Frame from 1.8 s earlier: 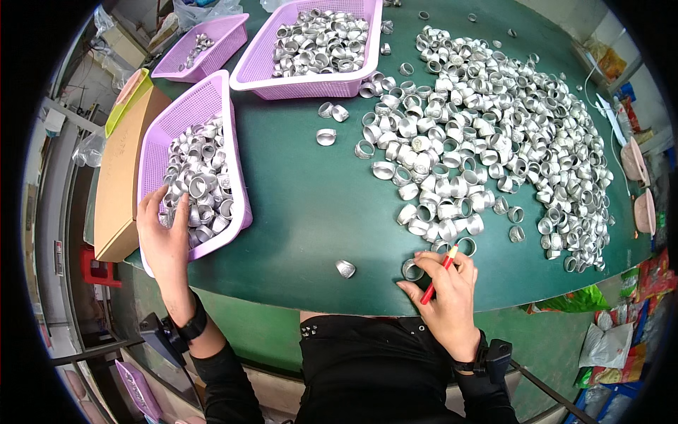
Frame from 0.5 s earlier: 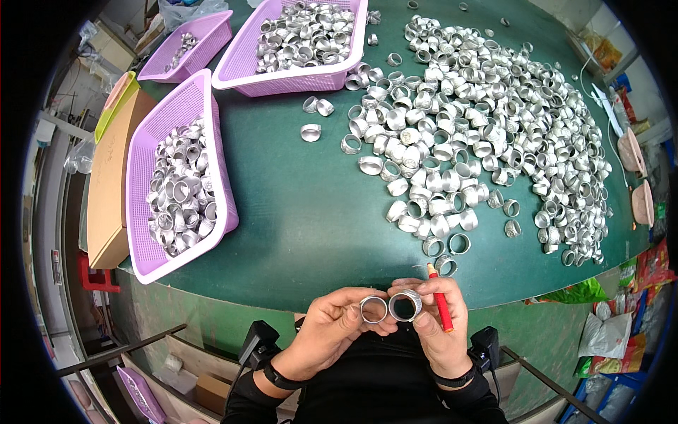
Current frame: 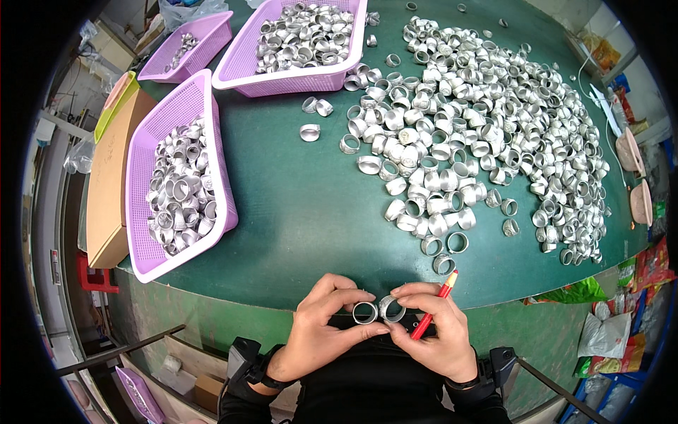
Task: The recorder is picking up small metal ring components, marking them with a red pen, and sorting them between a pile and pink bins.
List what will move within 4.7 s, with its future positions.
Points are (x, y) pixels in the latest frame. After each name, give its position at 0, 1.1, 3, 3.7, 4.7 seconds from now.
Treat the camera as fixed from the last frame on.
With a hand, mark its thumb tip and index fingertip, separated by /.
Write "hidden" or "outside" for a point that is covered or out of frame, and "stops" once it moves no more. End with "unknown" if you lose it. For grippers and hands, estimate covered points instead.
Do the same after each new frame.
red marking pen: (434, 305) (496, 269) (446, 297) (465, 305) (459, 313)
silver metal ring: (309, 132) (309, 132) (360, 273) (395, 304) (392, 308)
silver metal ring: hidden hidden (420, 284) (427, 308) (416, 308)
left hand: (376, 327)/(365, 294) (343, 134)/(335, 102) (358, 285)/(352, 269) (378, 314)/(395, 287) (395, 328)/(396, 291)
right hand: (390, 326)/(402, 301) (472, 261)/(480, 255) (412, 302)/(428, 289) (423, 330)/(446, 300) (404, 322)/(433, 297)

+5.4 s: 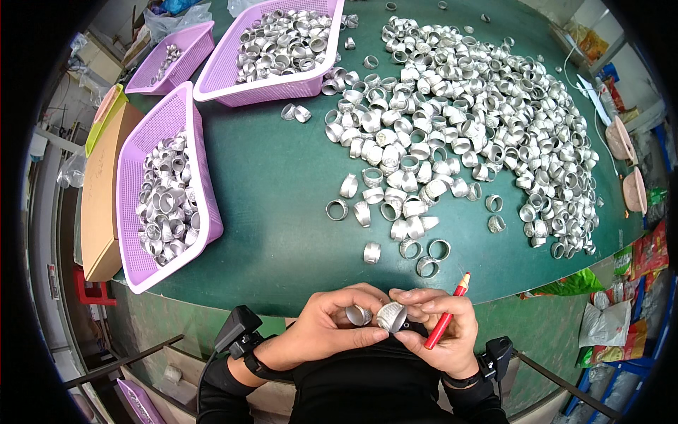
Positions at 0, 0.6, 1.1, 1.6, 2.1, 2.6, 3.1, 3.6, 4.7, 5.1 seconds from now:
red marking pen: (448, 312) (448, 320) (449, 315) (409, 308) (405, 305) (395, 266) (441, 291) (425, 297) (415, 292) (418, 296)
silver metal ring: (358, 315) (358, 315) (359, 316) (349, 322) (340, 328) (331, 333) (167, 273) hidden (314, 280) hidden
silver metal ring: (392, 316) (391, 327) (386, 318) (360, 294) (360, 294) (351, 338) (192, 260) hidden hidden hidden
silver metal ring: (372, 252) (372, 252) (372, 252) (372, 252) (372, 252) (372, 252) (405, 286) (394, 287) (389, 280) (393, 284)
left hand: (382, 335)/(388, 314) (387, 343)/(391, 326) (378, 330)/(387, 306) (359, 307)/(363, 283) (359, 306)/(362, 283) (353, 350)/(355, 327) (199, 278)/(184, 248) (193, 227)/(177, 215) (319, 282)/(325, 260) (264, 91)/(252, 39)
right hand: (398, 338)/(422, 304) (399, 321)/(420, 310) (401, 323)/(418, 305) (382, 305)/(391, 296) (378, 297)/(391, 295) (374, 268)/(379, 250) (396, 301)/(415, 281) (397, 302)/(407, 292) (394, 293)/(401, 284) (395, 296)/(403, 288)

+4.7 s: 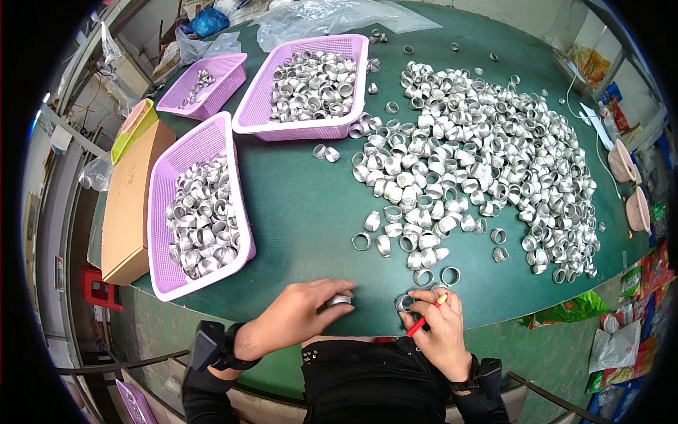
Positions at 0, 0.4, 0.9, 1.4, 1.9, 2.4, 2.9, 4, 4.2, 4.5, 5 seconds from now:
red marking pen: (427, 316) (430, 320) (418, 316) (442, 314) (452, 320) (450, 312) (444, 319) (475, 290) (477, 284) (470, 277) (488, 284)
silver metal ring: (405, 304) (407, 308) (401, 308) (413, 309) (421, 318) (424, 314) (415, 315) (340, 289) (345, 293) (352, 298) (364, 306)
silver metal ring: (383, 245) (383, 245) (388, 253) (382, 289) (400, 311) (400, 304) (392, 309) (337, 280) (341, 284) (348, 291) (358, 300)
silver metal ring: (361, 242) (361, 242) (361, 242) (361, 242) (361, 242) (361, 242) (361, 242) (361, 242) (361, 242) (375, 267) (384, 294)
left hand: (344, 303)/(350, 285) (307, 137)/(297, 88) (381, 266)/(385, 249) (384, 299)/(386, 276) (395, 329)/(402, 299) (382, 308)/(400, 291) (390, 326)/(394, 294) (369, 290)/(357, 278) (365, 254)/(352, 235) (374, 279)/(367, 260) (383, 311)/(380, 290)
right hand: (408, 317)/(415, 308) (409, 320)/(416, 312) (403, 320)/(408, 305) (409, 324)/(421, 299) (410, 332)/(426, 305) (435, 318)/(429, 298) (406, 329)/(422, 303) (448, 289)/(466, 286) (449, 286)/(466, 280) (439, 281)/(462, 275) (470, 292)/(475, 286)

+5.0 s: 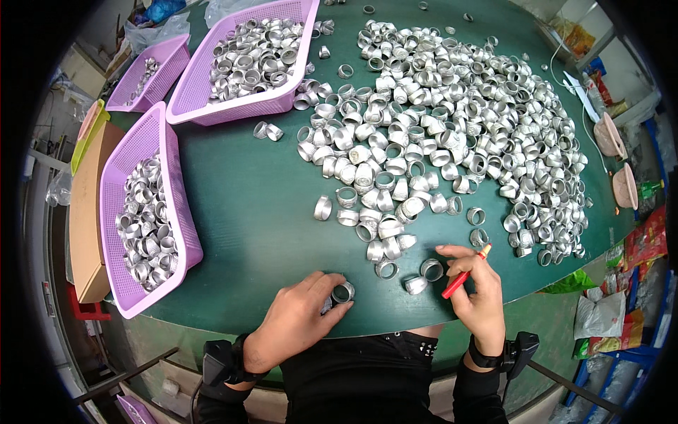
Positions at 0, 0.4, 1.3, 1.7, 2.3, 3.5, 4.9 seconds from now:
red marking pen: (466, 272) (453, 274) (443, 319) (446, 311) (421, 305) (420, 304) (433, 328)
silver metal ring: (324, 304) (335, 310) (343, 324) (344, 325) (332, 321) (335, 334) hidden
silver metal ring: (313, 302) (324, 309) (328, 322) (329, 321) (316, 321) (322, 336) hidden
silver metal ring: (342, 293) (359, 300) (370, 321) (368, 313) (354, 315) (355, 326) (338, 327)
silver metal ring: (431, 270) (433, 272) (398, 318) (405, 309) (381, 308) (365, 293) (374, 324)
left hand: (346, 306)/(341, 283) (360, 313)/(354, 285) (371, 340)/(374, 301) (375, 333)/(371, 298) (365, 335)/(349, 303) (366, 339)/(352, 309) (364, 336)/(375, 306)
right hand: (445, 280)/(451, 275) (433, 288)/(444, 277) (386, 341)/(424, 321) (400, 332)/(433, 306) (381, 320)/(402, 302) (383, 316)/(405, 310) (373, 342)/(406, 327)

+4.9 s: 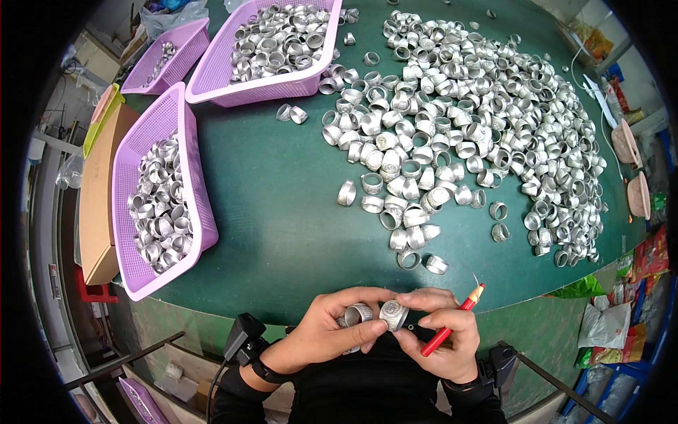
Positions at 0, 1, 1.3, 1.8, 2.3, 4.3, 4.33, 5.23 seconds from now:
red marking pen: (452, 321) (441, 321) (409, 316) (407, 317) (420, 297) (456, 299) (455, 300) (444, 307)
silver metal ring: (393, 315) (367, 298) (367, 296) (365, 295) (376, 309) hidden hidden hidden
left hand: (382, 327)/(395, 297) (366, 316)/(371, 289) (361, 311)/(368, 288) (361, 308)/(366, 286) (378, 326)/(379, 298) (186, 256)/(188, 237) (185, 255)/(186, 236) (173, 186)/(168, 154)
right hand: (390, 334)/(426, 319) (424, 310)/(408, 308) (381, 308)/(392, 301) (382, 309)/(393, 303) (390, 316)/(402, 281) (444, 288)/(433, 289) (444, 288)/(432, 289) (432, 297)/(426, 301)

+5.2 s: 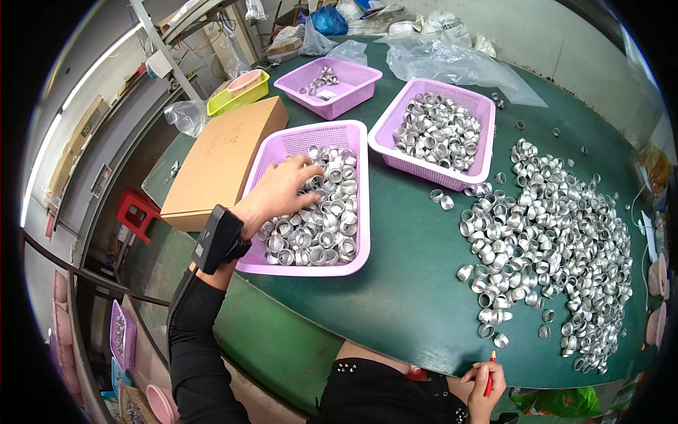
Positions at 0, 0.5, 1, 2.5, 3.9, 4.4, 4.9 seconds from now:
red marking pen: (489, 374) (512, 370) (511, 324) (508, 361) (509, 374) (512, 368) (505, 373)
silver metal ring: (500, 340) (500, 340) hidden (483, 363) (484, 365) (499, 361) (481, 362)
silver metal ring: hidden hidden hidden (458, 346) (470, 362) (479, 355) (464, 358)
left hand: (315, 199)/(321, 171) (303, 193)/(301, 176) (488, 315)/(505, 292) (453, 362)/(459, 345) (461, 375)/(475, 351) (469, 353)/(482, 345) (463, 373)/(473, 345)
right hand: (485, 364)/(477, 368) (506, 361)/(501, 357) (497, 325)/(503, 309) (484, 362)/(496, 355) (471, 380)/(493, 364) (493, 378)/(506, 354) (470, 378)/(490, 359)

